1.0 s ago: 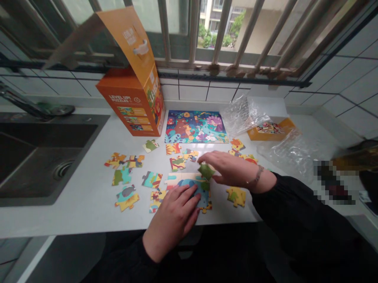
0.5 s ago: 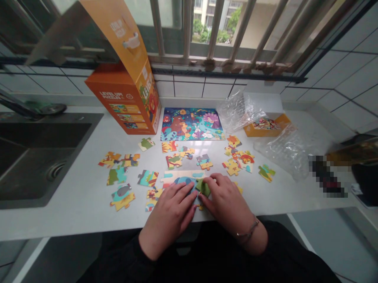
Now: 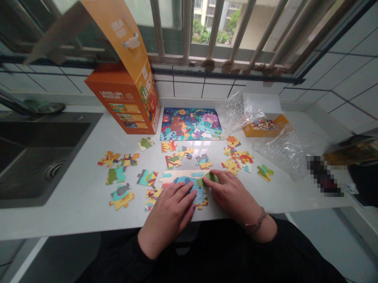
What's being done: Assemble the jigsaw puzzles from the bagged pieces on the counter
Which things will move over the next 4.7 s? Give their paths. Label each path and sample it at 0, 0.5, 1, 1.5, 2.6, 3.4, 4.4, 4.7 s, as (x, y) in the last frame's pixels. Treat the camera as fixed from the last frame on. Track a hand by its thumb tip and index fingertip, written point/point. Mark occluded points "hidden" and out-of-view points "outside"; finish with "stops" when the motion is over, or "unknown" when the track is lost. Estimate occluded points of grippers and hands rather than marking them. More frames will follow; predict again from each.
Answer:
tree trunk puzzle piece: (173, 161) (173, 161) (173, 161) (173, 161) (173, 161) hidden (176, 154) (196, 176)
yellow puzzle piece with striped tab: (152, 198) (152, 198) (142, 194) (129, 194) stops
left hand: (192, 206)/(197, 193) (190, 206)/(196, 193) (144, 205)/(145, 195) (192, 210)/(198, 196) (192, 204)/(198, 191) (179, 171)/(181, 159) (178, 155)/(167, 156) (197, 182)/(189, 181)
right hand: (216, 189)/(204, 180) (212, 190)/(204, 178) (236, 194)/(233, 186) (245, 200)/(248, 176) (245, 192)/(238, 182) (236, 184)/(236, 181) stops

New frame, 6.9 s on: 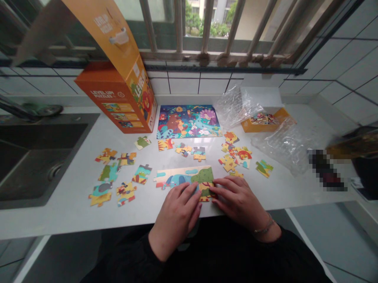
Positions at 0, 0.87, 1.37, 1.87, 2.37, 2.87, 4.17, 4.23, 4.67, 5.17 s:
teal puzzle piece with green bush: (110, 172) (105, 172) (103, 171) (110, 169) (146, 161) (146, 158) stops
cream and green corner puzzle piece: (245, 163) (245, 163) (245, 163) (245, 163) (245, 163) (245, 163) (245, 163) (244, 158) (249, 159) (227, 197)
orange and yellow lion puzzle piece: (244, 154) (244, 154) (244, 154) (244, 154) (244, 154) (244, 154) (253, 149) stops
left hand: (197, 204)/(203, 193) (129, 175)/(122, 168) (111, 173)/(97, 164) (106, 166)/(99, 170) (148, 165)/(147, 162) (144, 175)/(142, 163) (168, 209)/(173, 203) (168, 209)/(173, 204) (166, 209)/(173, 203) (169, 211)/(177, 202)
right hand: (216, 199)/(211, 190) (222, 194)/(218, 188) (222, 194)/(218, 188) (222, 194)/(218, 189) (222, 193)/(218, 189) (223, 193)/(218, 188) (248, 155)/(249, 151) (244, 159)/(246, 153) (248, 162)/(249, 152) (223, 185)/(218, 175)

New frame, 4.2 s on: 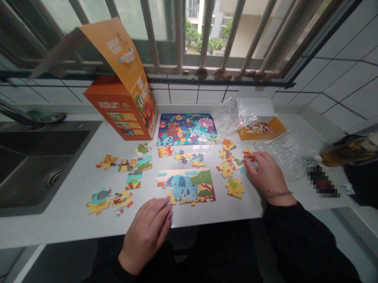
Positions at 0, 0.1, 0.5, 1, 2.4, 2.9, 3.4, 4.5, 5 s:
cream and green corner puzzle piece: (240, 165) (241, 164) (245, 166) (225, 203) (261, 192) (260, 192) (241, 191) (148, 188) (150, 184)
left hand: (168, 215)/(173, 209) (168, 215)/(173, 210) (166, 216)/(172, 210) (169, 217)/(177, 209) (169, 216)/(177, 208) (169, 216)/(177, 207) (170, 220)/(178, 211) (147, 186)/(148, 181) (154, 192)/(158, 187)
right hand: (245, 161)/(246, 158) (242, 166)/(243, 159) (245, 169)/(246, 159) (222, 191)/(217, 182) (263, 178)/(265, 171) (263, 200)/(263, 187) (246, 202)/(247, 189) (193, 199)/(189, 188) (191, 201)/(188, 190)

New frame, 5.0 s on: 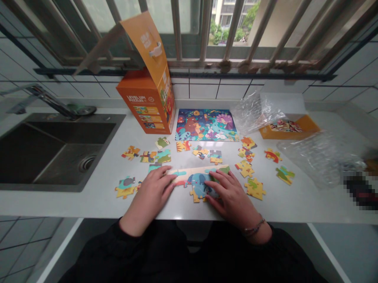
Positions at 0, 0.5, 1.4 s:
left hand: (174, 183)/(176, 179) (172, 185)/(179, 180) (191, 184)/(191, 169)
right hand: (209, 196)/(205, 184) (210, 200)/(205, 185) (213, 189)/(211, 176)

